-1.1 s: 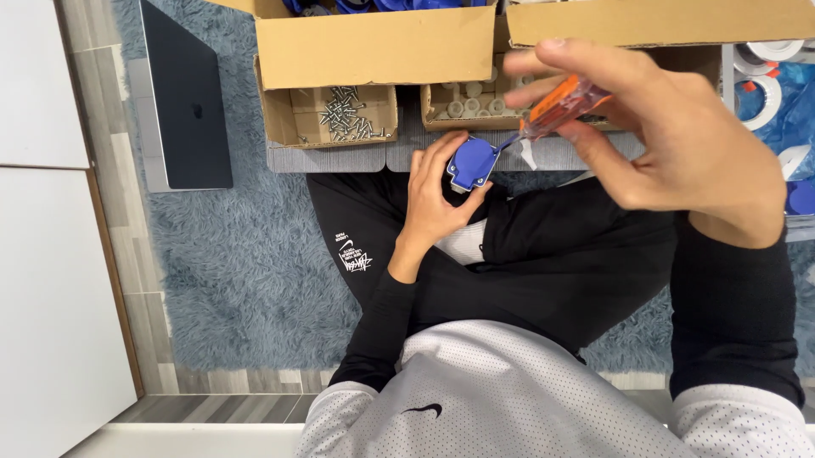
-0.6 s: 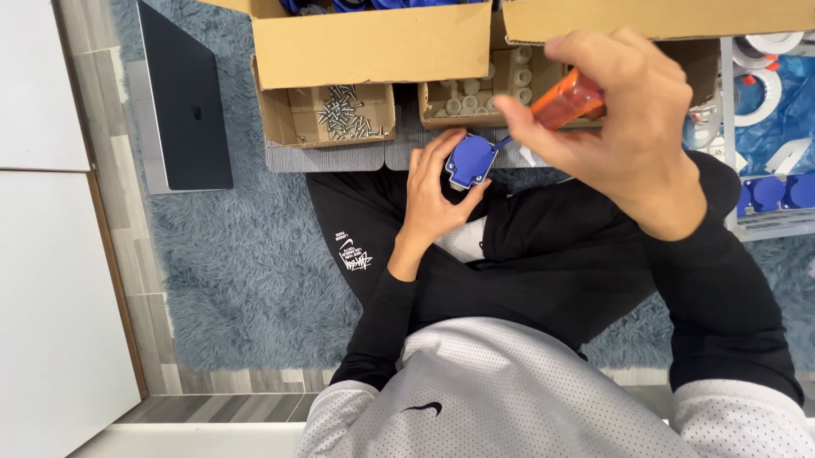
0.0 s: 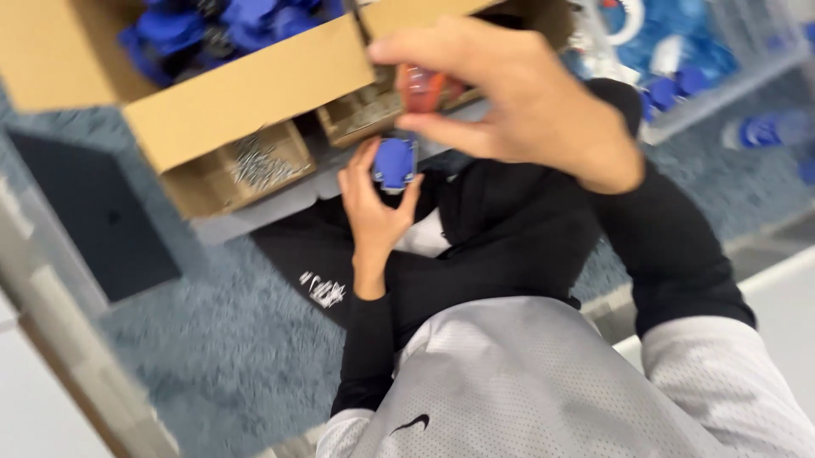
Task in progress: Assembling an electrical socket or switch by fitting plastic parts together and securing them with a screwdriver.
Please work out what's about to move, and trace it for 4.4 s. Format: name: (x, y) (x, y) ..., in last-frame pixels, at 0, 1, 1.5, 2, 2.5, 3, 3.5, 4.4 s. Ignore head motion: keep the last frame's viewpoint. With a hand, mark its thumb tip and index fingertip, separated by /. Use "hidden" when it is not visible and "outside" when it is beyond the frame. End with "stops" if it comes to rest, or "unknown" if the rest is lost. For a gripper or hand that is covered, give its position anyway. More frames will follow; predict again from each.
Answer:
blue and white electrical socket: (395, 164) (394, 165) (393, 165) (392, 167) (387, 171) (389, 173) (438, 193) (454, 192)
orange-handled screwdriver: (419, 94) (407, 98) (423, 112) (473, 118) (523, 174) (440, 277) (449, 274) (449, 274)
left hand: (418, 175)/(378, 145) (420, 175)/(376, 146) (416, 174)/(373, 144) (410, 179)/(373, 149) (408, 177)/(368, 151) (410, 187)/(375, 148) (433, 201)/(437, 172) (458, 208)/(447, 164)
right hand: (403, 121)/(382, 58) (383, 89)/(378, 49) (438, 110)/(386, 79) (424, 147)/(486, 111) (504, 177)/(515, 160) (454, 270)/(454, 259) (478, 184)/(443, 162) (455, 210)/(451, 168)

